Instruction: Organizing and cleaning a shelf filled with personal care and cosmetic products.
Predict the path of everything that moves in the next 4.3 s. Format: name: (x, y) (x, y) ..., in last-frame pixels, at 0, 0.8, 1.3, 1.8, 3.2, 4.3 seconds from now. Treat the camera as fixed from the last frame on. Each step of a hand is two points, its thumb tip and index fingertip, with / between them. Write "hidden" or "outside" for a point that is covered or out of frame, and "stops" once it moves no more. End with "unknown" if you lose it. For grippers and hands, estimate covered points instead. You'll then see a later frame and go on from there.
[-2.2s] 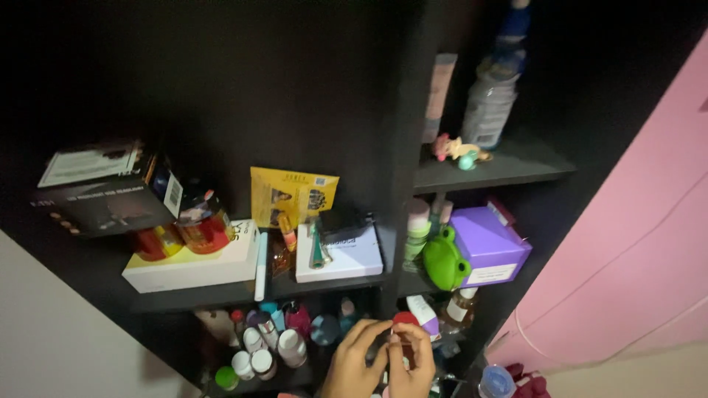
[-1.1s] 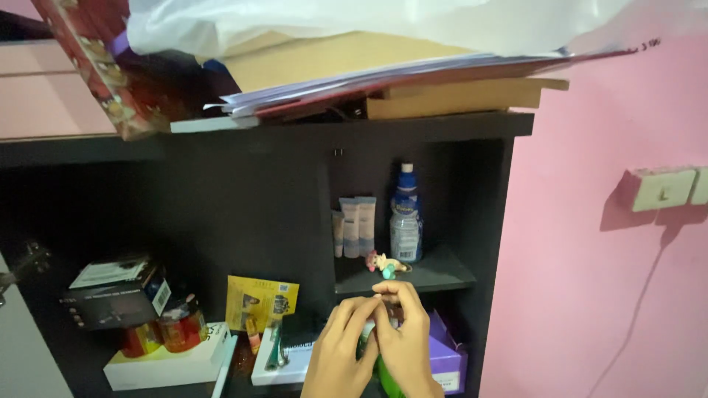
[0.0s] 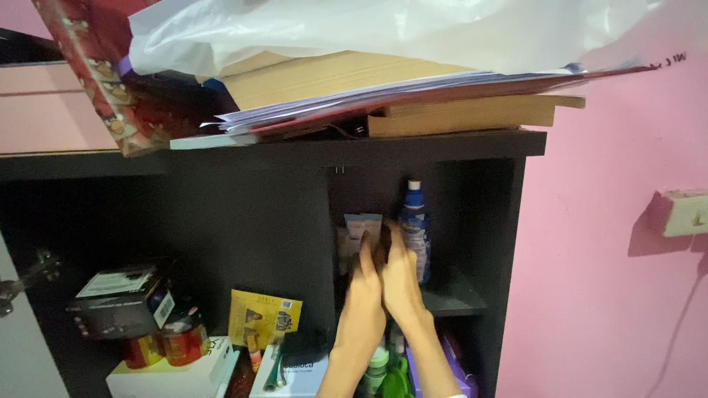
white and light blue cosmetic tube: (373, 227) (371, 230) (385, 233) (406, 265) outside outside
left hand: (375, 290)/(361, 235) (377, 279)/(364, 239) (380, 272)/(367, 240) (391, 300)/(383, 262) outside outside
right hand: (381, 249)/(385, 223) (376, 244)/(389, 219) (387, 241)/(394, 230) (407, 282)/(415, 263) outside outside

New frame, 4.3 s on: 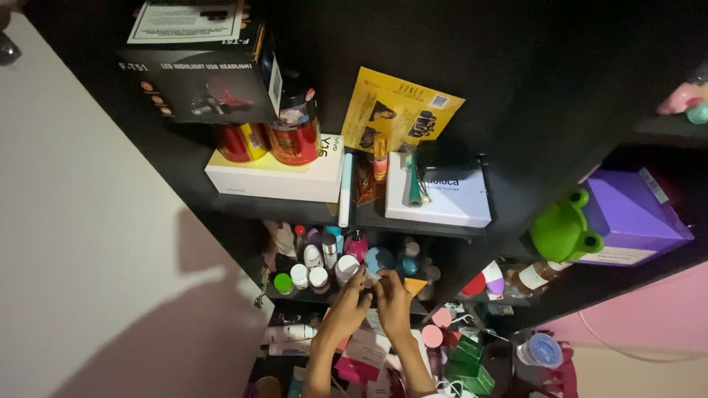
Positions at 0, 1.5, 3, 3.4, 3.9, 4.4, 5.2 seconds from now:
left hand: (370, 297)/(362, 263) (369, 298)/(364, 267) (570, 279)/(590, 244) outside outside outside outside
right hand: (377, 282)/(379, 273) (373, 281)/(378, 272) (581, 263)/(582, 242) outside outside outside outside

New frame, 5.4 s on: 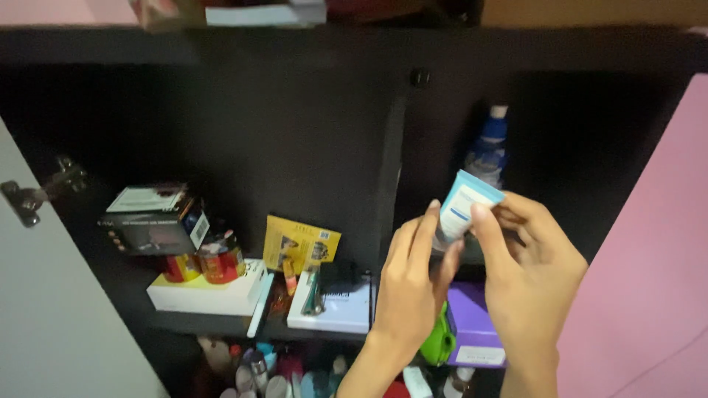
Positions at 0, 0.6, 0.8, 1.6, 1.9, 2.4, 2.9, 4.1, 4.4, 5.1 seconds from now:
white and light blue cosmetic tube: (462, 210) (379, 302) (339, 325) outside outside outside outside (325, 391) stops
left hand: (455, 247)/(431, 205) (382, 334)/(361, 300) (341, 351)/(325, 322) outside outside/(306, 391) outside outside/(318, 391) outside/(314, 373) outside/(330, 369) (413, 375)/(411, 329)
right hand: (477, 211)/(483, 196) (397, 304)/(404, 287) (355, 326)/(361, 313) outside/(320, 391) outside outside outside outside/(347, 389) (359, 397)/(361, 386) (420, 342)/(420, 325)

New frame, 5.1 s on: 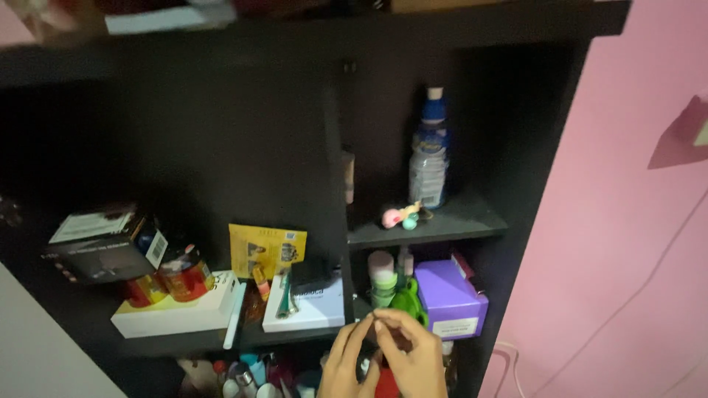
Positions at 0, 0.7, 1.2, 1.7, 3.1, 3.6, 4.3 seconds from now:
small cream tube with blue edge: (348, 177) (348, 177) (348, 177) (347, 168) (327, 316) outside outside
left hand: (376, 360)/(370, 317) (401, 280)/(384, 233) (406, 253)/(380, 206) (407, 253)/(374, 198) (327, 345)/(314, 305) outside outside
right hand: (378, 328)/(377, 312) (388, 219)/(383, 204) (377, 165)/(374, 147) (354, 158)/(358, 145) (341, 303)/(350, 276) outside/(263, 381) outside

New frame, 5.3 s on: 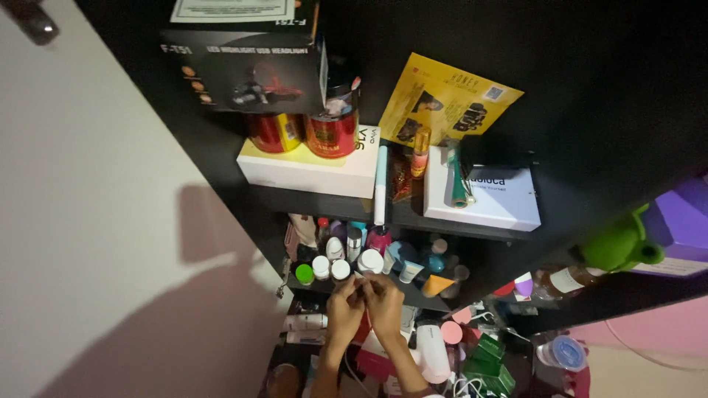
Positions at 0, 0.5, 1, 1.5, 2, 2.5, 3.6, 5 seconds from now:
small cream tube with blue edge: (360, 283) (360, 281) (360, 277) (364, 296) hidden hidden (392, 300) (400, 284)
left hand: (363, 294)/(358, 276) (366, 293)/(362, 279) (369, 291)/(369, 283) (374, 311)/(369, 308) (367, 310)/(359, 294) (370, 338)/(360, 326) (392, 315)/(391, 297) (394, 309)/(393, 291)
right hand: (366, 281)/(368, 274) (365, 285)/(368, 275) (364, 284)/(366, 276) (389, 289)/(391, 279) (387, 329)/(393, 322) (381, 346)/(377, 330) (407, 295)/(405, 288) (420, 294)/(419, 286)

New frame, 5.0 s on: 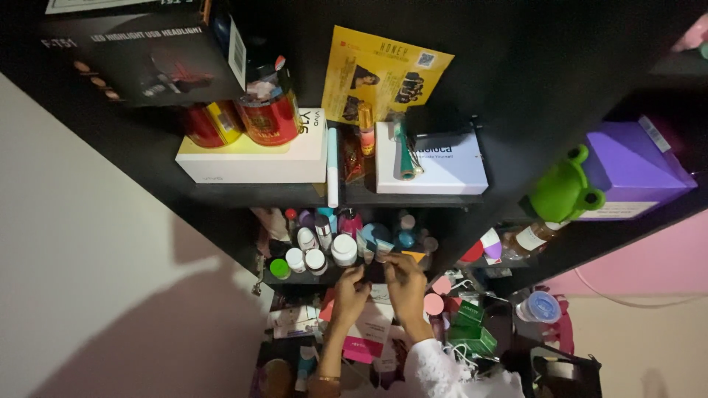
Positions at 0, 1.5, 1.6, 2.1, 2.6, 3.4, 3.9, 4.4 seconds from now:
small doll figurine with pink hat: (692, 39) (692, 39) (692, 39) (692, 39) (683, 39) outside outside (620, 141)
left hand: (370, 283)/(366, 266) (447, 293)/(446, 269) (461, 292)/(460, 266) (552, 271)/(550, 237) (694, 247)/(692, 193) outside outside outside/(698, 144)
right hand: (386, 265)/(384, 257) (464, 279)/(461, 267) (480, 273)/(478, 261) outside outside outside outside outside

